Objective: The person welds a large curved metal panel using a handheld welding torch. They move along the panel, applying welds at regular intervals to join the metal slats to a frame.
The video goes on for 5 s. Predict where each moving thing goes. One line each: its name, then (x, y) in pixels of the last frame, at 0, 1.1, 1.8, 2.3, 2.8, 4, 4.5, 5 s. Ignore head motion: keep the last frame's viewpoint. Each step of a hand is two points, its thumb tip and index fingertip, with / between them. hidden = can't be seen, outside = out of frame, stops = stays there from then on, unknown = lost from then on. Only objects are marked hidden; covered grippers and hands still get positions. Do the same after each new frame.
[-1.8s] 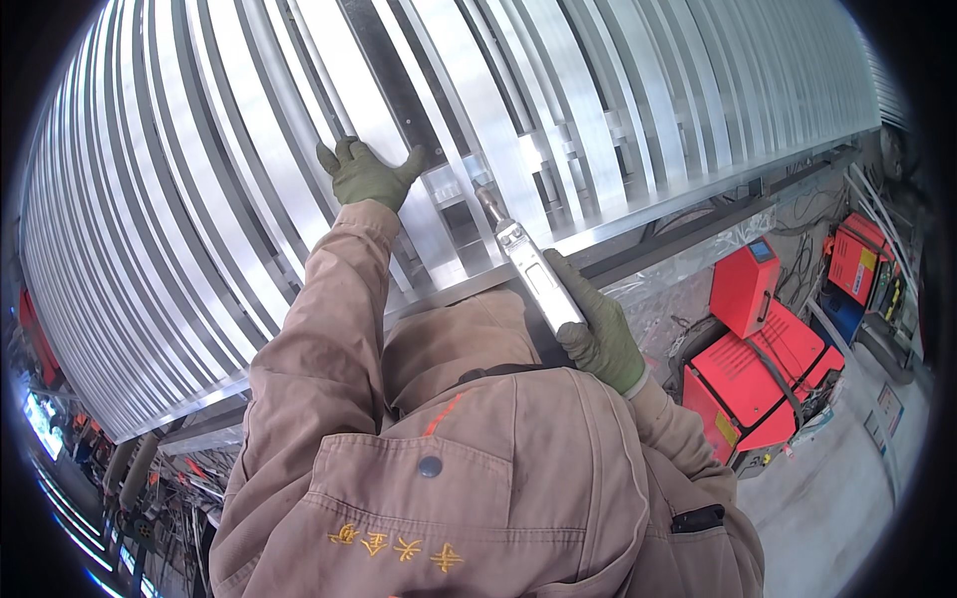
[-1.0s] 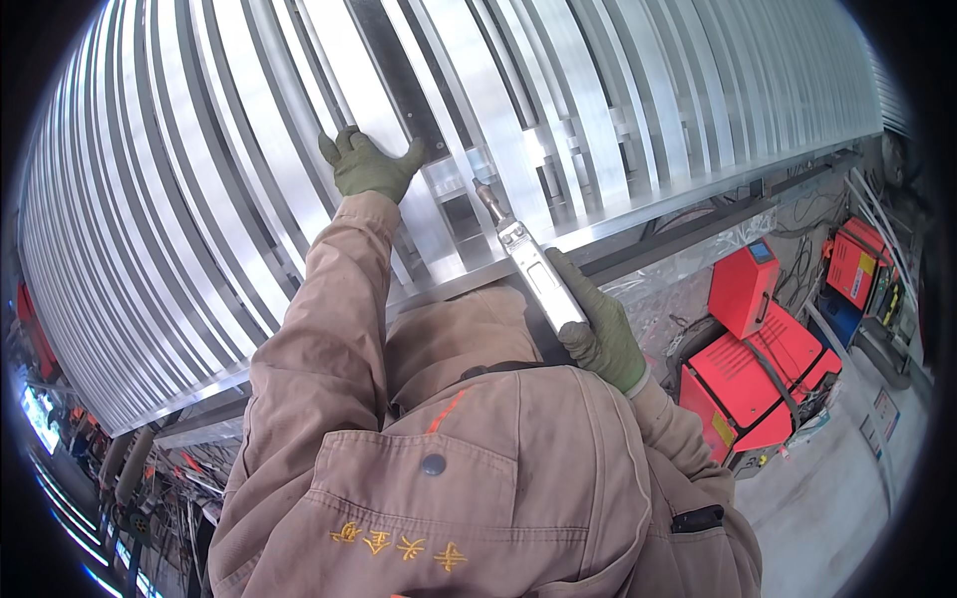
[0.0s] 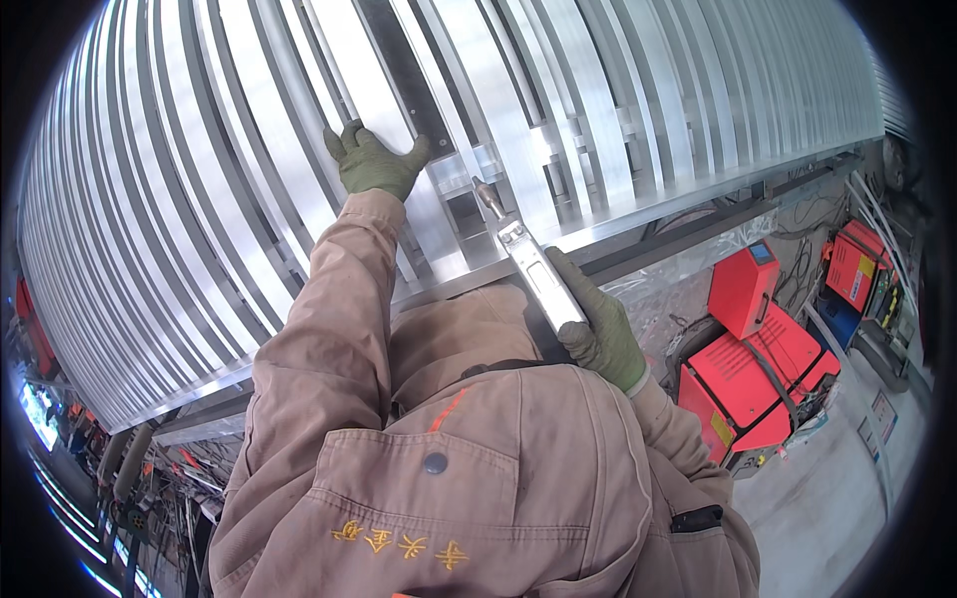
silver handheld welding torch: (538, 275) (677, 73) (508, 152) (489, 196) (467, 216) (461, 204) (469, 205) (481, 213)
left hand: (424, 141)/(359, 136) (373, 276)/(331, 280) (416, 275)/(349, 299) (417, 291)/(343, 315) (418, 295)/(346, 321) (417, 279)/(356, 300) (418, 277)/(357, 299) (416, 294)/(346, 320)
right hand: (559, 334)/(558, 248) (774, 29)/(670, 74) (504, 112)/(506, 138) (473, 149)/(500, 194) (448, 174)/(482, 214) (445, 158)/(466, 195) (454, 159)/(478, 195) (466, 179)/(497, 214)

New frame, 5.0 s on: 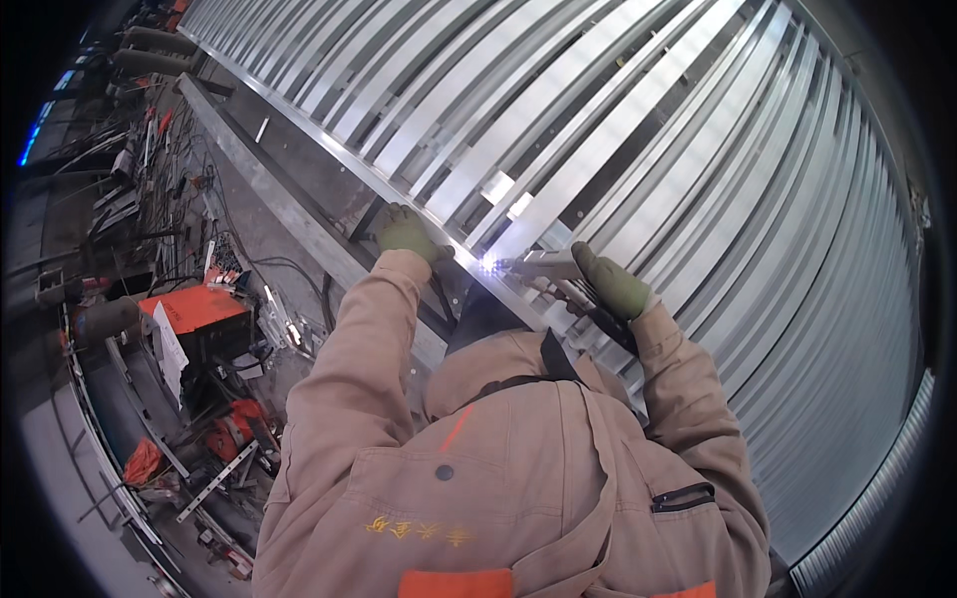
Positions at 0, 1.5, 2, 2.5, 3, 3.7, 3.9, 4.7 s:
silver handheld welding torch: (552, 266) (563, 279) (579, 288) (625, 335) (605, 358) (615, 354) (615, 351) (653, 348)
left hand: (448, 255)/(400, 208) (442, 254)/(398, 212) (440, 254)/(397, 211) (443, 236)/(412, 207) (584, 244)/(582, 215) (587, 249)/(555, 233) stops
right hand: (575, 242)/(553, 280) (588, 257)/(563, 292) (605, 279)/(579, 298) (632, 360)/(628, 332) (599, 390)/(623, 362) (616, 385)/(626, 357) (617, 383)/(626, 353) (686, 363)/(659, 364)

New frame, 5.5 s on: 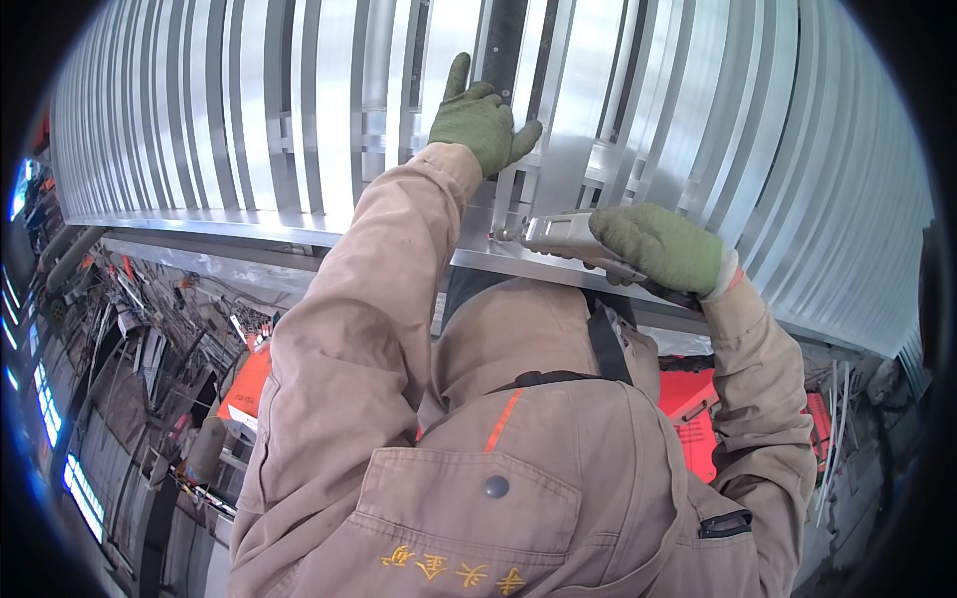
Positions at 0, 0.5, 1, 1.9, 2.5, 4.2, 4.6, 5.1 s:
silver handheld welding torch: (571, 235) (569, 237) (572, 240) (676, 331) (656, 347) (640, 338) stops
left hand: (537, 123)/(490, 134) (537, 125)/(490, 136) (535, 123)/(490, 137) (517, 119)/(489, 68) (586, 133)/(518, 73) (582, 122)/(509, 68) stops
right hand: (592, 216)/(586, 248) (589, 225)/(571, 235) (594, 227)/(576, 240) (703, 403)/(675, 301) (647, 412)/(672, 323) (640, 409)/(656, 316) stops

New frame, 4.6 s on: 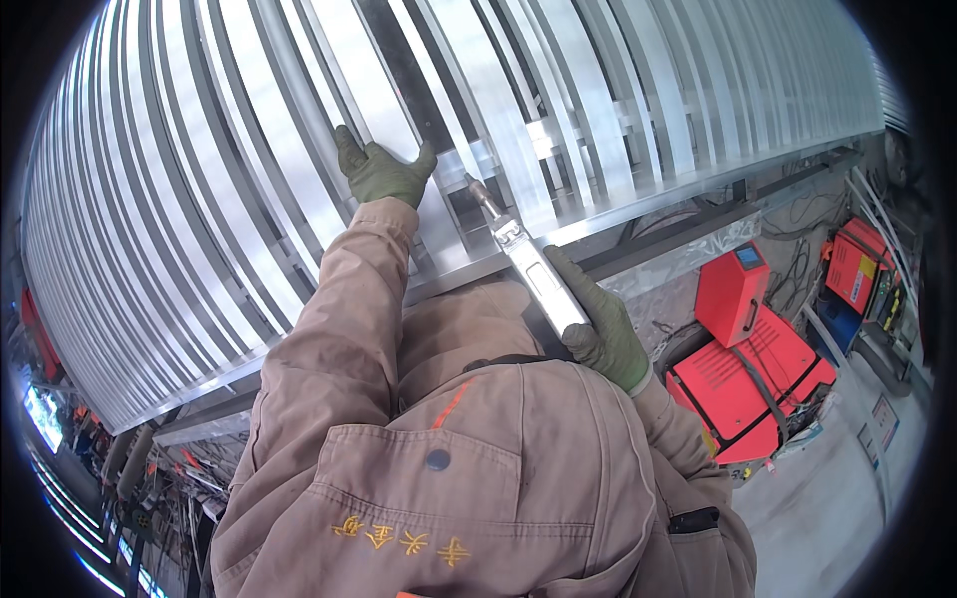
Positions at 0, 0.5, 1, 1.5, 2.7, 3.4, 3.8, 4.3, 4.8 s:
silver handheld welding torch: (534, 274) (532, 274) (605, 248) (569, 108) (465, 216) (469, 218) (477, 217) (487, 212) (497, 210)
left hand: (430, 148)/(358, 148) (428, 147)/(358, 148) (402, 155)/(356, 151) (380, 289)/(337, 303) (411, 298)/(347, 318) stops
right hand: (566, 335)/(553, 246) (561, 340)/(553, 247) (697, 278)/(619, 241) (622, 34)/(577, 104) (454, 179)/(482, 214) (455, 184)/(483, 215) (461, 179)/(491, 216) (477, 180)/(495, 215) (487, 175)/(512, 214)

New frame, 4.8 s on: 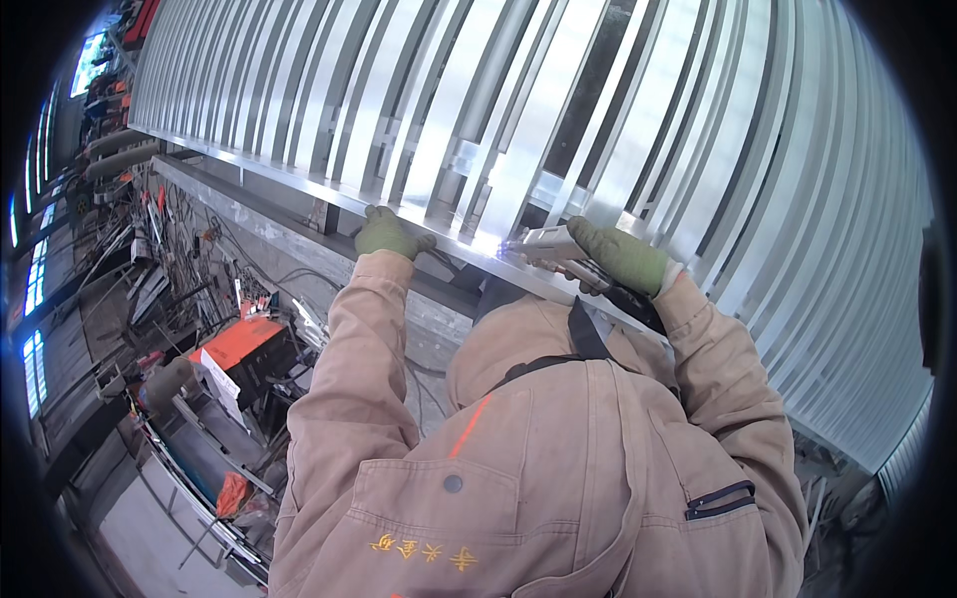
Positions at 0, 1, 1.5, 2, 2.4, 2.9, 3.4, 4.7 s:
silver handheld welding torch: (553, 244) (615, 266) (613, 344) (623, 369) (628, 358) (616, 347) (617, 343) (605, 357)
left hand: (433, 244)/(380, 210) (431, 243)/(378, 210) (563, 196)/(557, 160) (588, 190)/(554, 181) (586, 185)/(558, 176) (547, 287)/(526, 246) (537, 295)/(531, 244) (594, 199)/(548, 191)
right hand: (570, 216)/(559, 257) (646, 290)/(612, 280) (599, 384)/(629, 339) (611, 419)/(635, 376) (621, 416)/(643, 360) (616, 399)/(639, 340) (616, 401)/(636, 338) (602, 407)/(620, 356)

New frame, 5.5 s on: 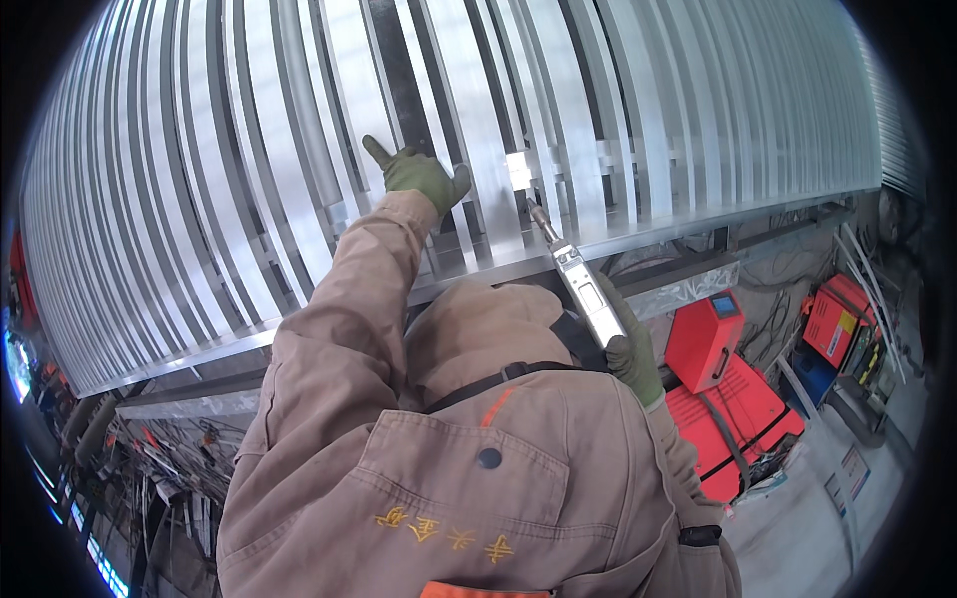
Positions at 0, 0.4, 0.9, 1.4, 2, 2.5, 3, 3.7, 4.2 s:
silver handheld welding torch: (586, 293) (583, 292) (586, 294) (651, 227) (611, 113) (521, 218) stops
left hand: (464, 168)/(425, 193) (462, 168)/(427, 192) (459, 171)/(416, 183) (398, 198)/(378, 188) (357, 261)/(346, 264) (362, 255)/(351, 261) stops
right hand: (615, 344)/(600, 274) (614, 343)/(596, 275) (612, 344)/(603, 275) (680, 266)/(658, 227) (674, 41)/(612, 102) (522, 172)/(538, 220) (515, 162)/(530, 215) (517, 168)/(530, 215) (524, 178)/(532, 216)

